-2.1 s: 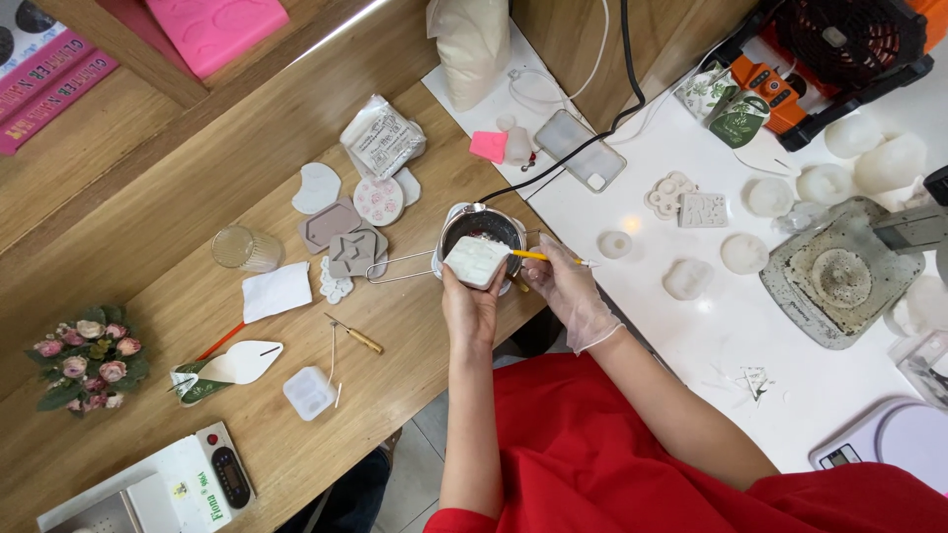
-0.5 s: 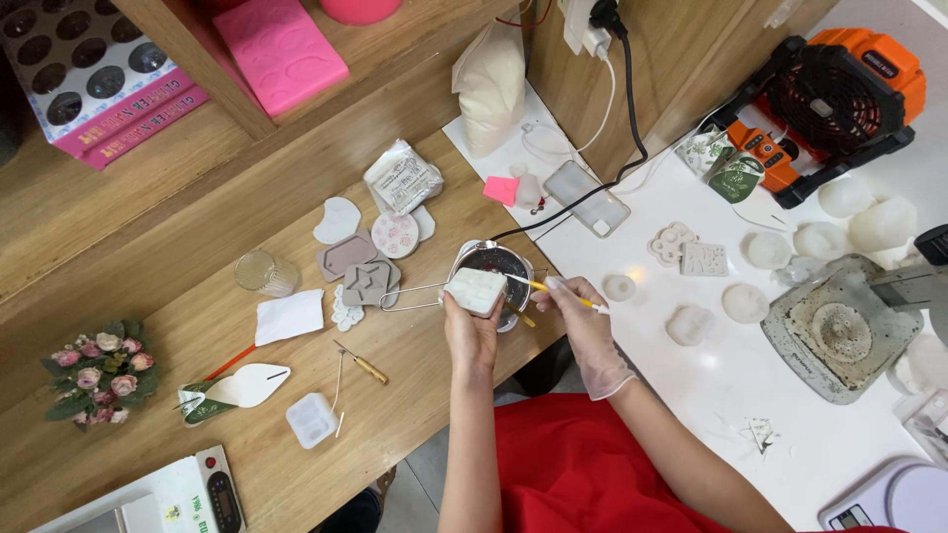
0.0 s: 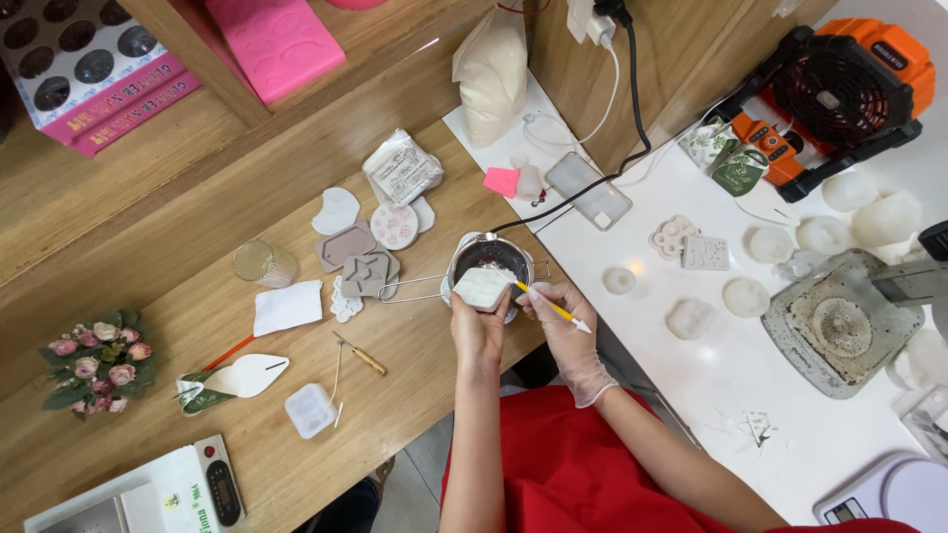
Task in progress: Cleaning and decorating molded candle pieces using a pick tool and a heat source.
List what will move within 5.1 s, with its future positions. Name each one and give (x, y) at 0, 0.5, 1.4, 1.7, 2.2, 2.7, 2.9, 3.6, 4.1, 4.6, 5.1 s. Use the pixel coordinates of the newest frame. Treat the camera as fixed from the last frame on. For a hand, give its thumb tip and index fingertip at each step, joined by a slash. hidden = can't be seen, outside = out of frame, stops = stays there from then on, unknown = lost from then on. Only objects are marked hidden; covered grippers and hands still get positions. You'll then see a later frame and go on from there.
yellow sculpting tool with white tips: (550, 303) (550, 310) (548, 293) (547, 296) (542, 309) (542, 317) (541, 312) (553, 308) (539, 323) (560, 291) (550, 320)
left hand: (445, 290)/(462, 285) (439, 290)/(459, 286) (443, 291)/(463, 283) (440, 289)/(460, 283) (436, 290)/(457, 283) (437, 292)/(459, 284) (438, 295)/(458, 285) (434, 291)/(457, 280) (466, 300)/(488, 290) (465, 307)/(487, 296) (465, 308)/(486, 294)
right hand: (530, 292)/(532, 294) (535, 301)/(537, 302) (554, 274)/(543, 281) (553, 275)/(539, 287) (525, 297)/(529, 299) (525, 311)/(530, 305) (521, 311)/(527, 301) (539, 306)/(545, 296) (516, 319)/(527, 308) (541, 286)/(549, 282) (527, 315)/(538, 307)

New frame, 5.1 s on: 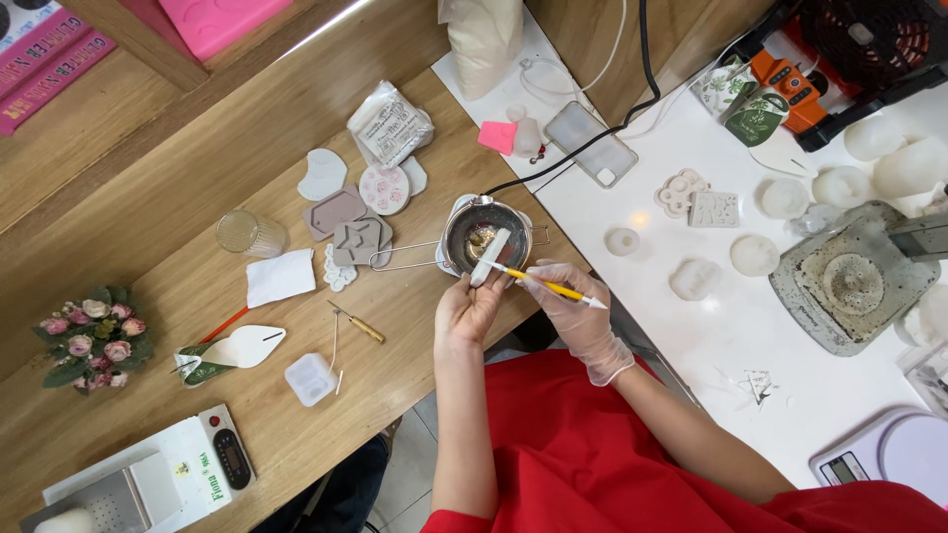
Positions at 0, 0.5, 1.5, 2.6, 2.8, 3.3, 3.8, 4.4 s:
white square silicone mold: (490, 256) (490, 255) (462, 251) (475, 259) (470, 255) (473, 259) stops
yellow sculpting tool with white tips: (548, 286) (565, 263) (548, 256) (525, 268) (500, 291) (515, 274) (521, 270) (532, 290)
left hand: (462, 272)/(484, 257) (467, 270)/(487, 256) (441, 246)/(443, 247) (445, 250)/(453, 251) (440, 256)/(453, 254) (448, 256)/(463, 254) (445, 259)/(457, 255) (445, 254)/(456, 251)
right hand: (524, 280)/(535, 272) (548, 258)/(554, 252) (529, 251)/(532, 252) (498, 264)/(508, 264) (482, 281)/(492, 276) (492, 266)/(504, 265) (497, 267)/(507, 265) (509, 282)/(517, 279)

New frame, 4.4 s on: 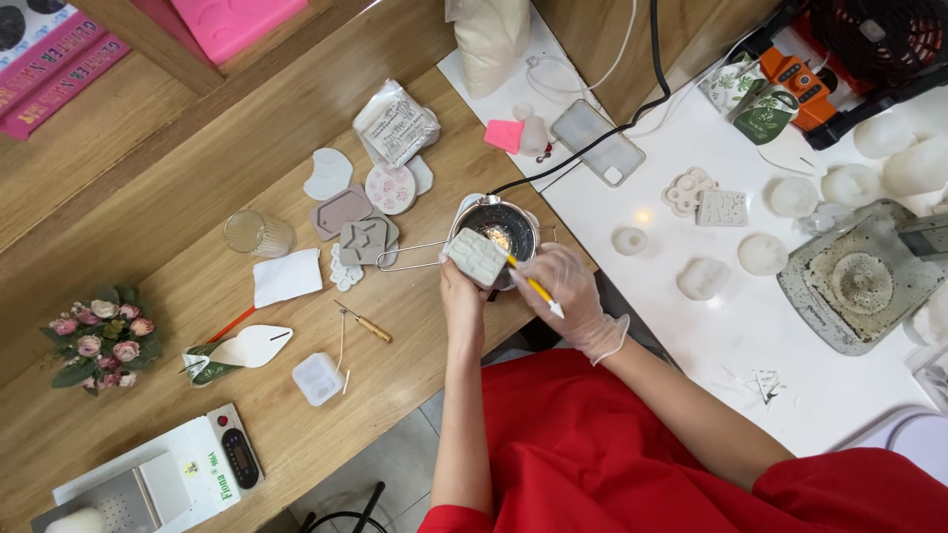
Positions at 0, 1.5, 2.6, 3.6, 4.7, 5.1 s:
white square silicone mold: (476, 256) (462, 239) (462, 240) (466, 251) (471, 253) (459, 257)
yellow sculpting tool with white tips: (533, 284) (535, 292) (527, 301) (536, 278) (537, 271) (564, 237)
left hand: (445, 249)/(457, 245) (435, 237)/(436, 230) (436, 234)/(436, 232) (433, 247)/(441, 242) (439, 246)/(450, 244) (427, 252)/(439, 250)
right hand: (510, 277)/(519, 273) (514, 287)/(523, 290) (505, 286)/(516, 288) (517, 267)/(527, 267) (518, 264)/(523, 263) (560, 225)/(558, 236)

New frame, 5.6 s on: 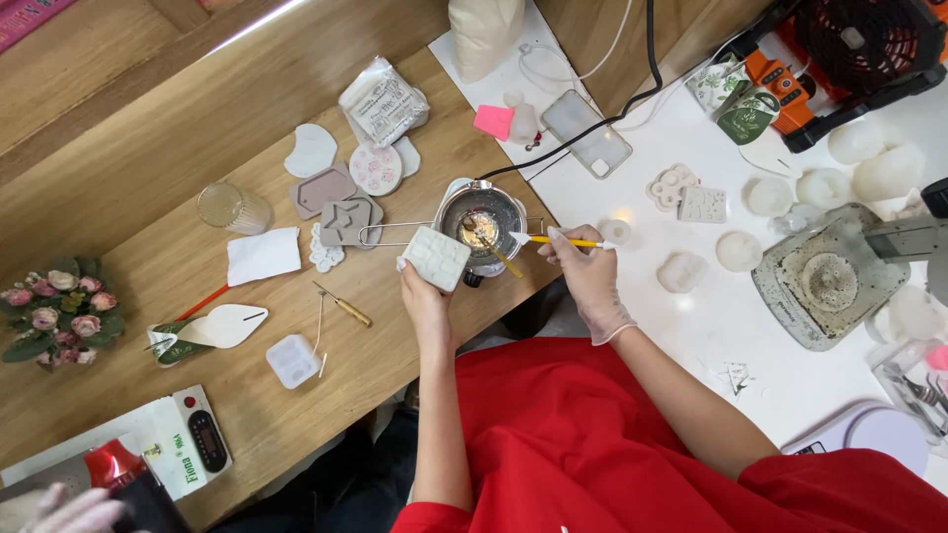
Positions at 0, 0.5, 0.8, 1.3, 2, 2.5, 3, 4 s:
white square silicone mold: (437, 258) (425, 267) (422, 270) (361, 233) (366, 222) (366, 221) (357, 223) (547, 262)
yellow sculpting tool with white tips: (563, 241) (576, 239) (584, 239) (563, 237) (578, 239) (569, 241) (586, 250) (709, 252)
left hand: (402, 248)/(411, 247) (391, 256)/(401, 254) (387, 258)/(398, 255) (324, 236)/(336, 228) (332, 236)/(341, 217) (332, 237)/(338, 219) (323, 239)/(330, 219) (487, 249)/(483, 241)
right hand: (551, 231)/(555, 242) (566, 232)/(571, 238) (573, 232)/(576, 239) (538, 239)/(546, 224) (558, 247)/(565, 231) (554, 249)/(559, 232) (568, 255)/(573, 236) (722, 246)/(708, 254)

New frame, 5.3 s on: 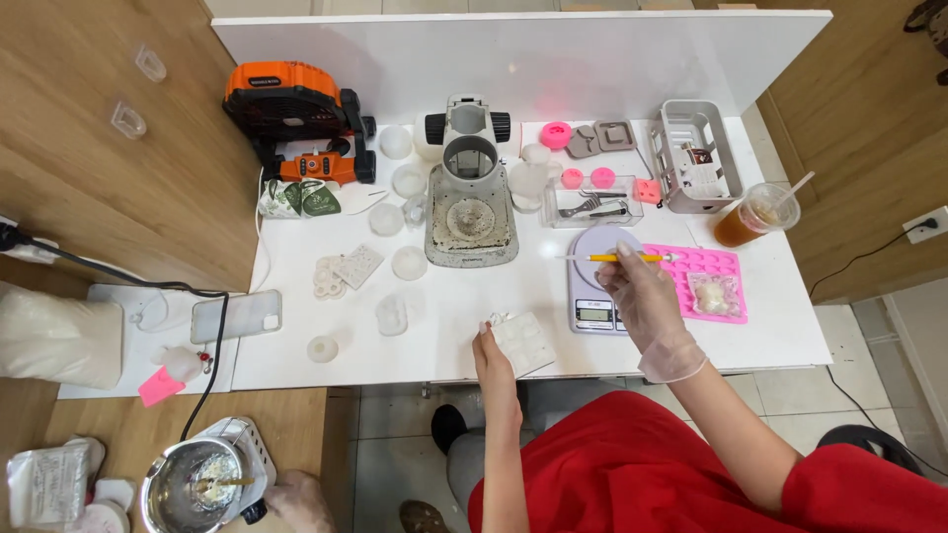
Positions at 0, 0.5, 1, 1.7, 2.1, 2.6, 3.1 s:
white square silicone mold: (521, 343) (530, 281) (573, 254) stops
yellow sculpting tool with white tips: (616, 258) (645, 212) (635, 199) (606, 256) (591, 238) (578, 244) (572, 249)
left hand: (483, 321)/(488, 319) (507, 262)/(496, 267) (549, 220)/(558, 226) (602, 212)/(589, 215) (576, 197)/(566, 198) (566, 204)/(554, 206) (557, 214)/(548, 220)
right hand: (625, 244)/(614, 254) (642, 199)/(637, 219) (631, 185)/(636, 206) (603, 255)/(605, 265) (604, 257)/(602, 275) (596, 270)/(600, 284) (596, 282)/(598, 292)

